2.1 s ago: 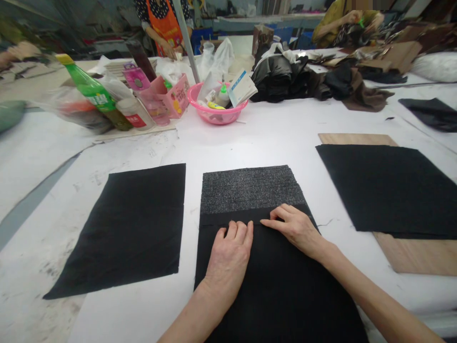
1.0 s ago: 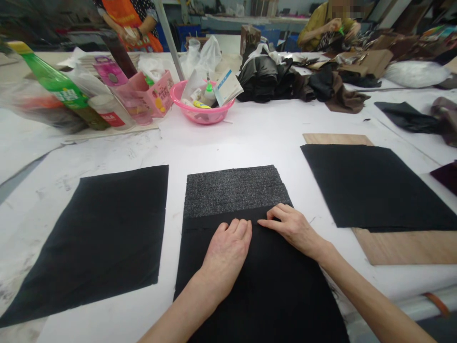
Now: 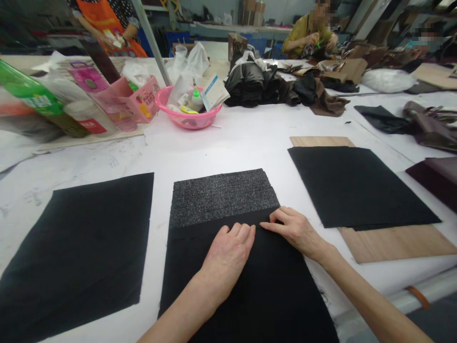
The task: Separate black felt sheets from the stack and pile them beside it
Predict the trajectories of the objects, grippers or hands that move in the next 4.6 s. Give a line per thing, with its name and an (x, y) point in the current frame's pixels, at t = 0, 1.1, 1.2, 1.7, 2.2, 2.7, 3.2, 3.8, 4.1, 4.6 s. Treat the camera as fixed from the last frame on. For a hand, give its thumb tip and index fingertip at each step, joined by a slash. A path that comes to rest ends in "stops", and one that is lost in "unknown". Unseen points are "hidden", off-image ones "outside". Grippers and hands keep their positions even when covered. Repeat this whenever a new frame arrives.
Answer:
black felt sheet: (244, 291) (243, 286) (242, 284) (241, 276) (240, 271) (243, 269) (246, 281) (245, 287) (243, 285) (243, 291)
left hand: (242, 242)/(254, 226) (259, 238)/(269, 223) (258, 238)/(269, 223) (261, 236)/(274, 221) (265, 233)/(275, 222) (269, 232)/(281, 221) (271, 255)/(280, 225) (183, 259)/(200, 237) (156, 265)/(167, 245) (180, 265)/(189, 255)
right hand: (273, 226)/(262, 226) (287, 223)/(275, 222) (288, 223)/(276, 222) (290, 222)/(279, 220) (292, 222)/(281, 219) (297, 224)/(285, 219) (295, 233)/(282, 221) (298, 232)/(282, 220) (297, 230)/(282, 219) (273, 228)/(269, 224)

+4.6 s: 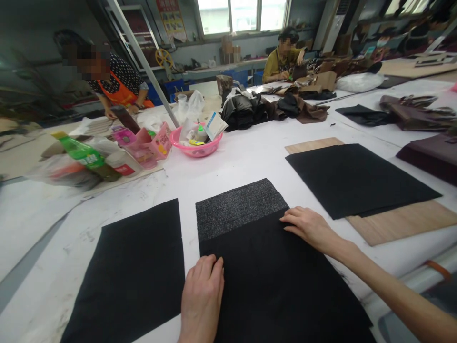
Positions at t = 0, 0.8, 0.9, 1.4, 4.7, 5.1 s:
black felt sheet: (273, 284) (275, 301) (275, 302) (277, 295) (132, 280) (136, 273)
left hand: (216, 269)/(221, 260) (218, 271)/(223, 263) (218, 272)/(223, 265) (225, 246)/(228, 243) (73, 276)/(79, 290) (87, 290)/(73, 309)
right hand: (288, 226)/(284, 224) (285, 226)/(292, 229) (286, 227)/(292, 229) (291, 225)/(293, 229) (279, 237)/(281, 230) (213, 282)/(210, 284)

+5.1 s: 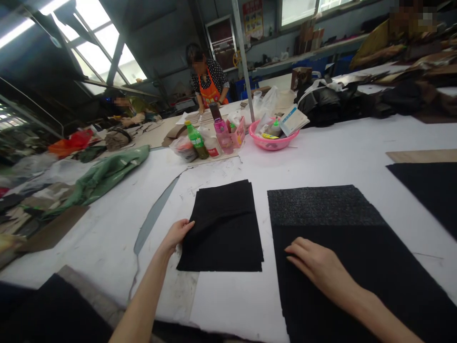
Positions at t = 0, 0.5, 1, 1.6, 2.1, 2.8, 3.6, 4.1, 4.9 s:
left hand: (199, 221)/(191, 230) (197, 221)/(193, 228) (195, 220)/(190, 229) (194, 220)/(191, 227) (196, 221)/(192, 226) (195, 220)/(192, 225) (192, 218)/(189, 225) (194, 219)/(191, 224) (195, 218)/(189, 219)
right hand: (291, 256)/(288, 256) (266, 255)/(266, 263) (260, 253)/(256, 262) (260, 256)/(256, 266) (265, 262)/(259, 270) (269, 261)/(265, 265) (268, 262)/(265, 263) (270, 261)/(264, 265) (264, 270)/(254, 265)

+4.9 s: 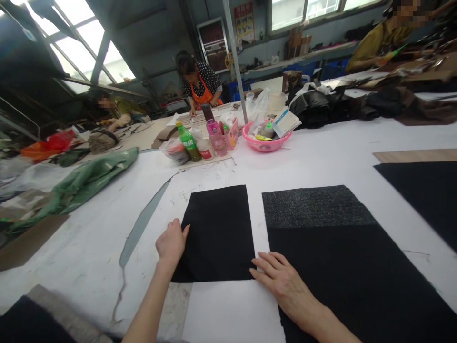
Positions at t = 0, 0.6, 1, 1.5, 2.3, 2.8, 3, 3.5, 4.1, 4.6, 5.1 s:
black felt sheet: (348, 286) (348, 286) (348, 286) (348, 286) (348, 286) (348, 286) (348, 286) (348, 286) (348, 286) (377, 277) (365, 261)
left hand: (187, 225)/(181, 226) (220, 233)/(221, 218) (219, 233)/(220, 218) (223, 238)/(221, 222) (194, 276)/(191, 245) (182, 297)/(183, 254) (171, 309)/(173, 263) (158, 307)/(167, 299) (188, 271)/(190, 265) (279, 239)/(285, 239) (279, 230)/(287, 221)
right hand: (261, 278)/(250, 272) (269, 263)/(251, 254) (262, 242)/(246, 232) (244, 243)/(237, 235) (239, 248)/(233, 238) (237, 248)/(232, 238) (240, 247)/(233, 239) (239, 246)/(231, 239) (301, 235)/(296, 234) (303, 228)/(302, 227) (307, 228)/(306, 233)

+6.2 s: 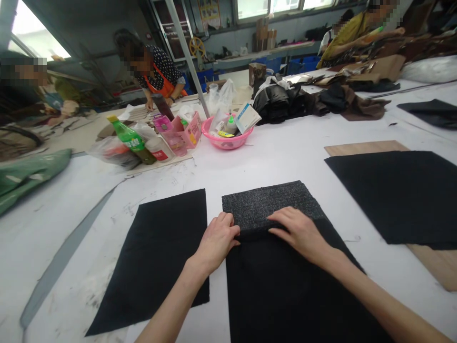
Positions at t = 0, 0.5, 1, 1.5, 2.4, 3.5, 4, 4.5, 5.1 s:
black felt sheet: (296, 288) (282, 267) (273, 249) (272, 244) (278, 245) (282, 250) (288, 255) stops
left hand: (237, 244)/(236, 239) (233, 245)/(227, 239) (227, 235)/(230, 238) (227, 237)/(228, 245) (228, 242)/(231, 243) (222, 243)/(227, 244) (231, 249)/(237, 235) (230, 251)/(238, 235) (232, 251)/(242, 234)
right hand: (272, 228)/(271, 220) (249, 236)/(247, 235) (251, 232)/(244, 232) (253, 234)/(243, 234) (251, 234)/(242, 234) (249, 235)/(238, 234) (249, 235)/(240, 236) (256, 232)/(249, 231) (262, 232)/(253, 230)

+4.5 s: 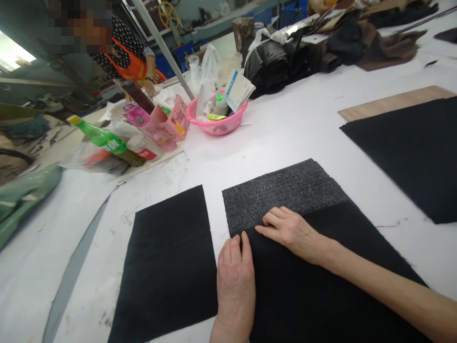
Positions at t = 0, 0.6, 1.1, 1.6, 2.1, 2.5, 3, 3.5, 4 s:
left hand: (238, 254)/(245, 235) (240, 253)/(250, 232) (253, 249)/(257, 230) (260, 248)/(265, 228) (261, 247)/(267, 226) (266, 247)/(272, 224) (268, 245)/(275, 223) (270, 242)/(278, 221) (273, 241)/(282, 220)
right hand: (265, 230)/(257, 229) (273, 229)/(261, 228) (272, 229)/(264, 229) (280, 226)/(273, 226) (287, 224)/(277, 223) (287, 221)/(277, 222) (290, 221)/(282, 222) (307, 215)/(298, 217) (310, 216)/(299, 218)

